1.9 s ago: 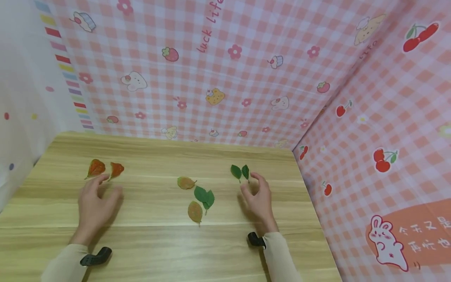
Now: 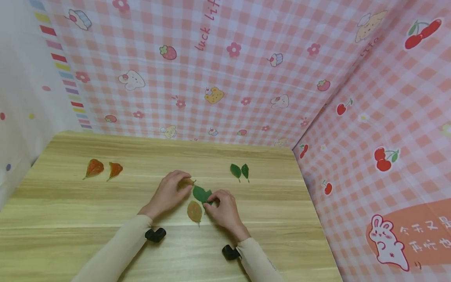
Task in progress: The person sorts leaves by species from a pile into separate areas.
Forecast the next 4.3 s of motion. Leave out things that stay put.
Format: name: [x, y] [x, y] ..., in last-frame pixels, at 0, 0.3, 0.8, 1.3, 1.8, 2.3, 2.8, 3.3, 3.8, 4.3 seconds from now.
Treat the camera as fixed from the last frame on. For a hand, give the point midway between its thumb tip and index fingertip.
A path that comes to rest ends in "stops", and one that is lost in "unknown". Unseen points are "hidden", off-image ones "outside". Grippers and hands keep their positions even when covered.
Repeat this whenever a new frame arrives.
orange leaf with pale underside: [187, 182] [187, 182] [186, 181] [187, 176] [185, 171] [180, 169] [169, 169] [161, 169] [155, 168] [144, 168]
left hand: [192, 180] [195, 180] [193, 180] [191, 178] [186, 177] [179, 176] [167, 175] [160, 174] [153, 173] [145, 175]

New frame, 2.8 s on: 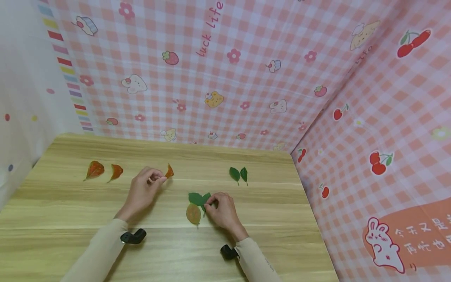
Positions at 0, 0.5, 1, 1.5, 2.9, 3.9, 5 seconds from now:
orange leaf with pale underside: [169, 172] [161, 171] [156, 170] [145, 170] [130, 171] stops
green leaf: [195, 198] [195, 198] [196, 198] [195, 198] [195, 198] [195, 198] [200, 189]
left hand: [167, 177] [160, 175] [153, 174] [145, 176] [132, 177] stops

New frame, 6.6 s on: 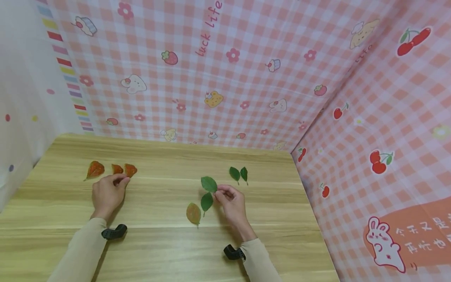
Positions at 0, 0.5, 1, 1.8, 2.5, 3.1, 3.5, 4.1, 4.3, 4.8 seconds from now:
green leaf: [209, 184] [222, 183] [226, 180] [239, 177] [257, 174] [256, 175] [254, 175] stops
right hand: [215, 189] [221, 187] [223, 187] [236, 183] [255, 181] [257, 181] [254, 179] stops

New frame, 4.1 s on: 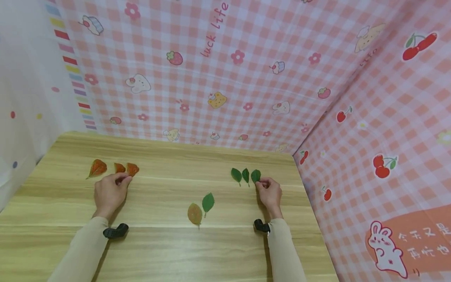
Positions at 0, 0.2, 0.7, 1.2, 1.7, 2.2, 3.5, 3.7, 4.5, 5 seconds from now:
left hand: [133, 175] [133, 174] [133, 174] [133, 174] [133, 175] [130, 177] [200, 215] [201, 216] [199, 217] [197, 214]
right hand: [255, 179] [255, 179] [255, 179] [255, 179] [256, 180] [254, 185] [207, 204] [206, 204] [205, 208] [207, 211]

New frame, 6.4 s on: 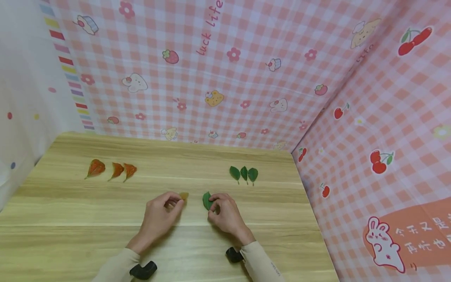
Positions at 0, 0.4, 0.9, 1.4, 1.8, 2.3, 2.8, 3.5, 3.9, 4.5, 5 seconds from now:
orange leaf with pale underside: [183, 197] [176, 192] [176, 182] [167, 181] [156, 175] [148, 175] [147, 171] stops
green leaf: [206, 201] [207, 201] [207, 200] [206, 200] [207, 200] [207, 200] [207, 200] [207, 200] [207, 200] [207, 195] [208, 189]
left hand: [183, 198] [174, 194] [173, 191] [164, 187] [156, 183] [148, 181] [147, 177] stops
right hand: [211, 210] [211, 210] [211, 210] [211, 210] [211, 210] [211, 210] [211, 210] [211, 210] [211, 210] [212, 203] [214, 199]

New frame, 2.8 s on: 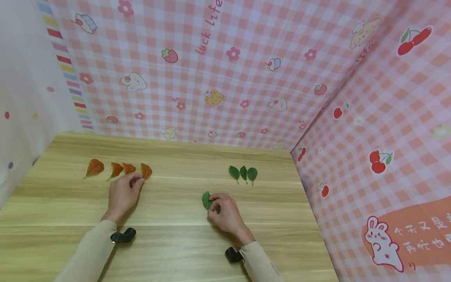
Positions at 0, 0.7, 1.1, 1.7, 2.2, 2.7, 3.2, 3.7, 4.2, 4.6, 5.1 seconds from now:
green leaf: [206, 200] [206, 200] [206, 200] [206, 194] [208, 188] [218, 181] [233, 177] [254, 174] [264, 174] stops
right hand: [210, 210] [210, 210] [211, 210] [212, 203] [213, 198] [221, 190] [234, 187] [253, 182] [263, 181] stops

